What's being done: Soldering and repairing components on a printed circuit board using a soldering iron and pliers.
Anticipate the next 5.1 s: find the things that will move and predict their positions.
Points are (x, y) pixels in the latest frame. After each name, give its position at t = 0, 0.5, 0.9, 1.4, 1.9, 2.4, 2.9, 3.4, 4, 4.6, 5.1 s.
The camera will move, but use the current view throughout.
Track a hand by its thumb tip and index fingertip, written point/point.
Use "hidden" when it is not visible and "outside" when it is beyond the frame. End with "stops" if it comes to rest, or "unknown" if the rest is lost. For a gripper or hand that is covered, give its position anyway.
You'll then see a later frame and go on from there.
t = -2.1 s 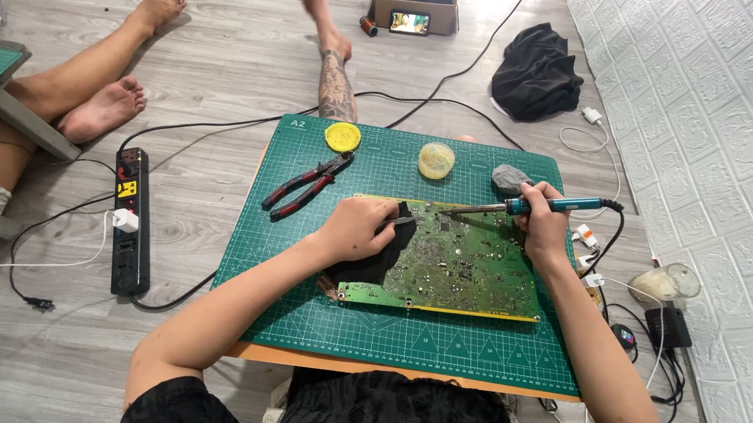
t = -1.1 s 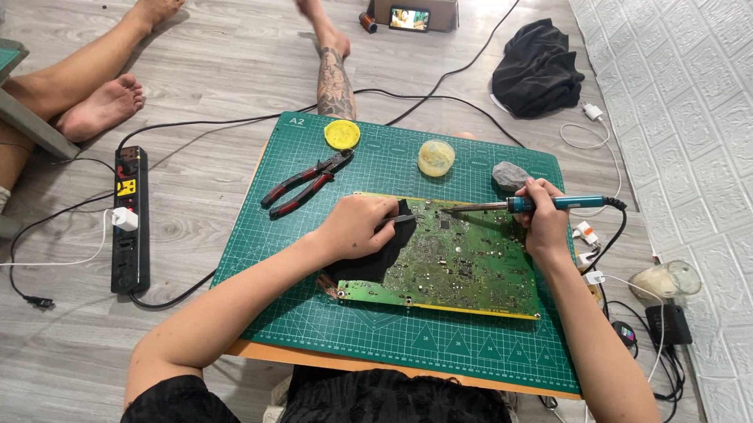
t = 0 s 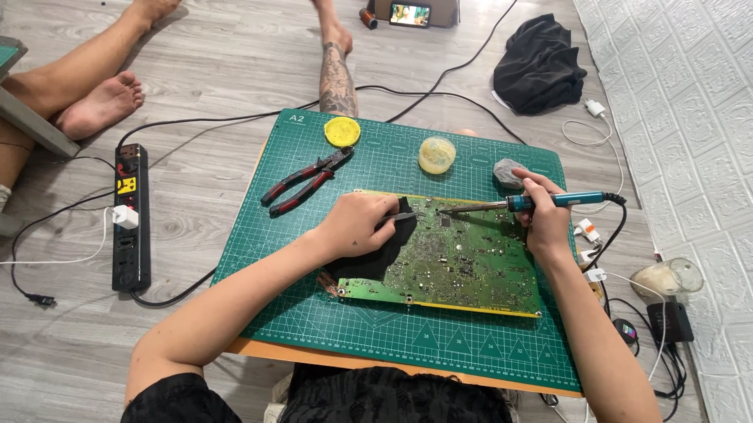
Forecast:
right hand: (528, 179)/(516, 173) (528, 177)/(526, 195) stops

